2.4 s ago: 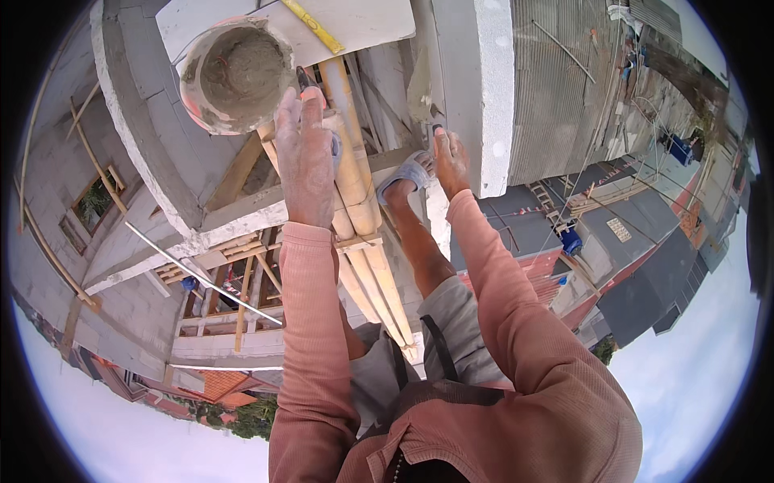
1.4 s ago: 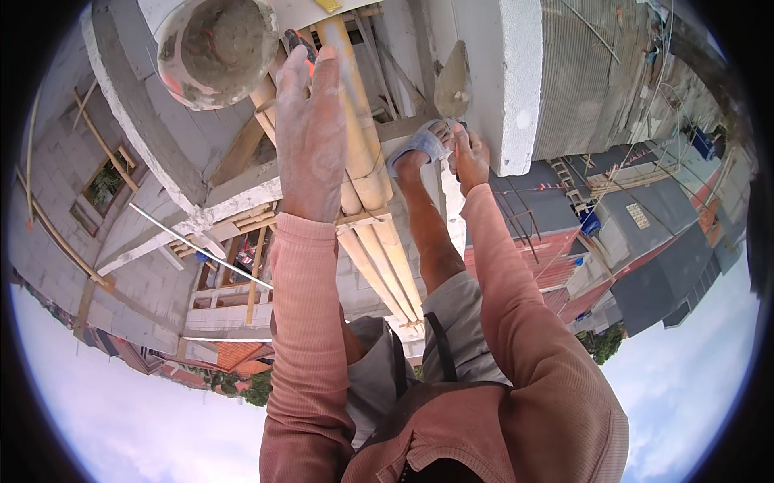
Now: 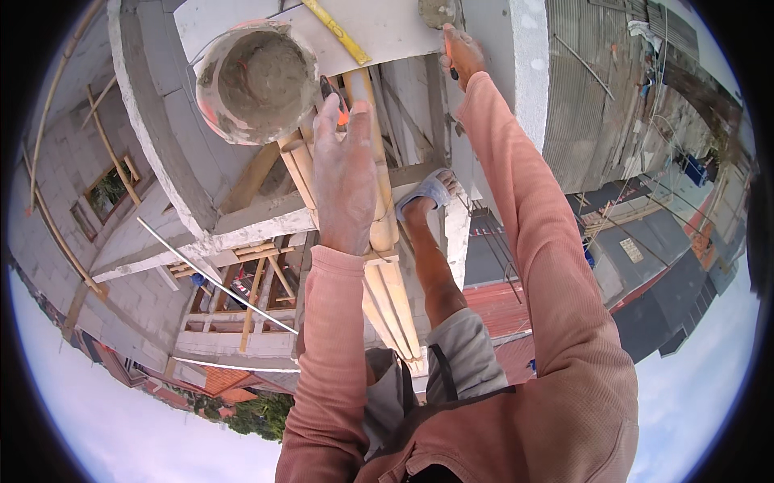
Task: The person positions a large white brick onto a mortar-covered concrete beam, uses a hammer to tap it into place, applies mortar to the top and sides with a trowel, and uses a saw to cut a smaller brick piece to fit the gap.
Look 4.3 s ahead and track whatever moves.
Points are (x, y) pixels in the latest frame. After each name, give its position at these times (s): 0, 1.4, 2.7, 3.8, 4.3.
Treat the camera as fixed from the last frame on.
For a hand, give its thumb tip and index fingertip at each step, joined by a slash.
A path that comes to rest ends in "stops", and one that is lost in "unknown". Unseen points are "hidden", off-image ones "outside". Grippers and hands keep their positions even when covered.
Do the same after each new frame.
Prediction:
pink mortar bucket: (256, 82) (283, 86) (289, 63) (293, 62) (304, 52)
trowel with orange and black handle: (440, 19) (367, 139) outside (460, 16) outside
left hand: (359, 107)/(336, 106) (230, 95)/(229, 94) (240, 75)/(243, 77) (247, 65)/(245, 64) (255, 60)/(252, 59)
right hand: (447, 26)/(441, 38) (407, 178)/(407, 157) outside (446, 31)/(443, 37) (463, 0)/(462, 8)

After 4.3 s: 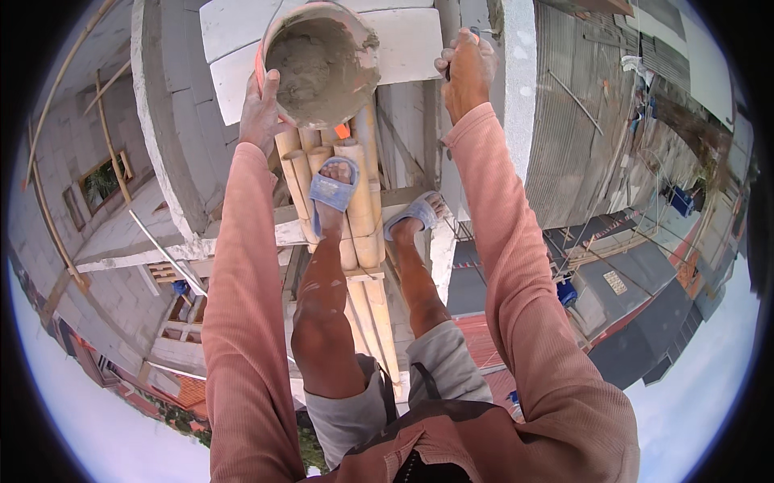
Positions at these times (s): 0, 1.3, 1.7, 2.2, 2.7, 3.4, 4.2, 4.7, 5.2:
trowel with orange and black handle: (486, 29) (479, 39) (501, 20) (466, 26) (495, 41) (468, 33) (467, 43) (347, 87) (325, 105)
right hand: (462, 32)/(461, 39) (457, 59)/(460, 54) (484, 18)/(487, 21) (450, 25)/(453, 26) (471, 47)/(472, 46) (447, 39)/(447, 43) (448, 94)/(472, 80) (371, 97)/(374, 94) (360, 129)/(364, 108)

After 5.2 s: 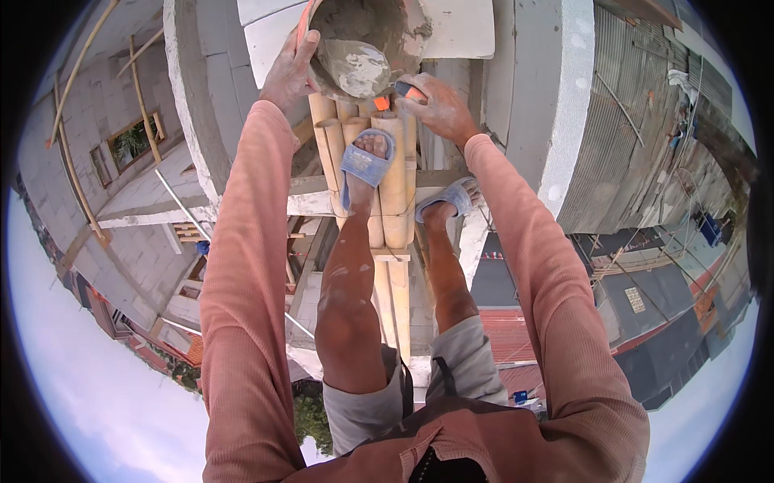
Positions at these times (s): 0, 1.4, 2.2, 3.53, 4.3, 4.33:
pink mortar bucket: (363, 39) (351, 59) (349, 57) (358, 69) (352, 95) (355, 95)
trowel with orange and black handle: (363, 72) (496, 176) (506, 137) (492, 199) (496, 205) (497, 208)
left hand: (317, 27)/(308, 27) (306, 32)/(298, 31) (306, 33)/(298, 30) (307, 41)/(312, 52) (312, 41)/(322, 50) (311, 40)/(321, 49)
right hand: (400, 101)/(405, 80) (480, 185)/(477, 188) (488, 154)/(485, 156) (476, 199)/(476, 201) (482, 226)/(479, 227) (482, 225)/(479, 225)

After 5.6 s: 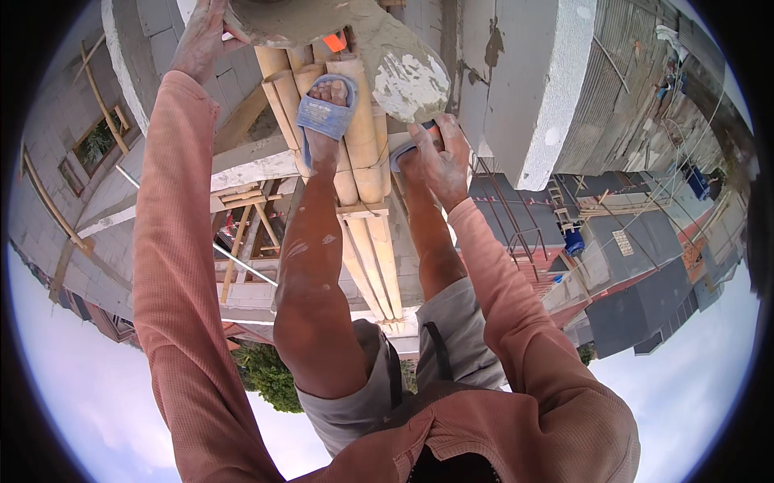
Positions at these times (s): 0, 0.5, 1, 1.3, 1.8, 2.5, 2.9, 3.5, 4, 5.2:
pink mortar bucket: (293, 14) (286, 11) (287, 16) (286, 16) (285, 19) (292, 16) (268, 22) outside stops
trowel with orange and black handle: (409, 80) (479, 123) (479, 159) (482, 116) (478, 115) (382, 62) (350, 34) (310, 4) (465, 40) (498, 52)
left hand: outside outside outside outside outside outside/(239, 3) outside outside outside outside
right hand: (413, 129)/(427, 110) (468, 141)/(460, 146) (468, 164)/(458, 166) (464, 130)/(455, 132) (460, 129)/(452, 130) (426, 115)/(435, 90) (302, 0)/(313, 1) (352, 30)/(357, 9) (440, 85)/(459, 75) (481, 71)/(472, 77)

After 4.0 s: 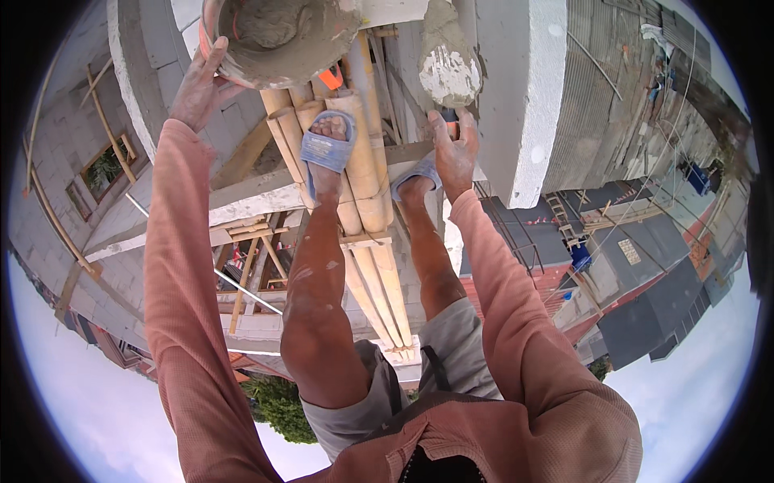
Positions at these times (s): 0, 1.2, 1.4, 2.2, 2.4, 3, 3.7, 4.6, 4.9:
pink mortar bucket: (281, 27) (281, 32) (277, 33) (275, 33) (281, 34) (279, 33) (282, 29) (314, 83) (331, 132)
trowel with orange and black handle: (449, 70) (480, 78) (469, 120) (473, 49) (480, 40) (478, 38) (477, 164) (438, 281) (506, 377)
left hand: (224, 37)/(224, 35) (225, 40)/(226, 38) (223, 40)/(224, 37) (222, 43)/(225, 41) (229, 39)/(228, 36) (225, 37)/(225, 33) (235, 39)/(237, 33) (240, 151)/(223, 106) (273, 188)/(253, 143)
right hand: (429, 116)/(446, 105) (465, 98)/(458, 105) (451, 128)/(448, 130) (450, 57)/(444, 64) (463, 52)/(456, 60) (462, 49)/(453, 52) (468, 177)/(460, 181) (466, 316)/(483, 286) (510, 384)/(516, 351)

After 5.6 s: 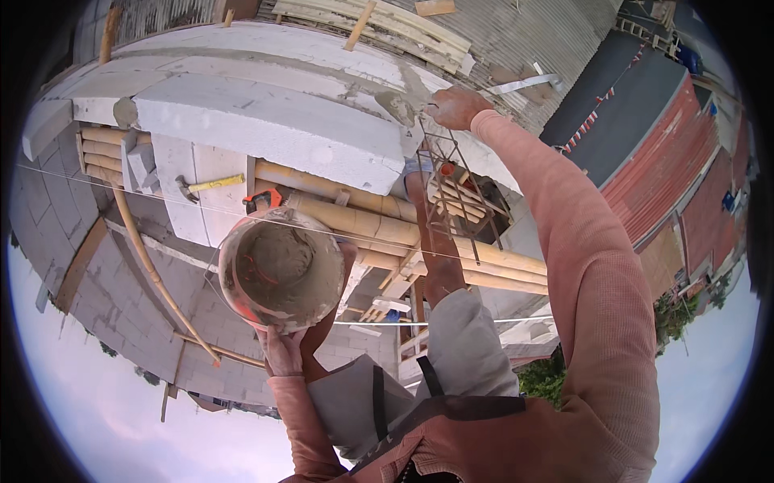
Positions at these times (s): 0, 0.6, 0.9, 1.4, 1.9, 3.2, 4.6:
pink mortar bucket: (281, 269) (291, 272) (292, 274) (290, 274) (289, 270) (262, 259) (239, 258)
trowel with orange and black handle: (402, 110) (317, 88) (299, 73) (291, 95) (302, 87) (341, 68) (262, 299)
left hand: (271, 321)/(257, 306) (281, 325)/(265, 311) (283, 326)/(266, 311) (284, 326)/(273, 312) (284, 324)/(272, 309) (261, 316)/(250, 304) (263, 319)/(249, 302)
right hand: (428, 109)/(435, 103) (340, 80)/(345, 72) (324, 66)/(325, 62) (323, 83)/(321, 74) (330, 77)/(332, 70) (402, 93)/(404, 86) (290, 316)/(299, 293)

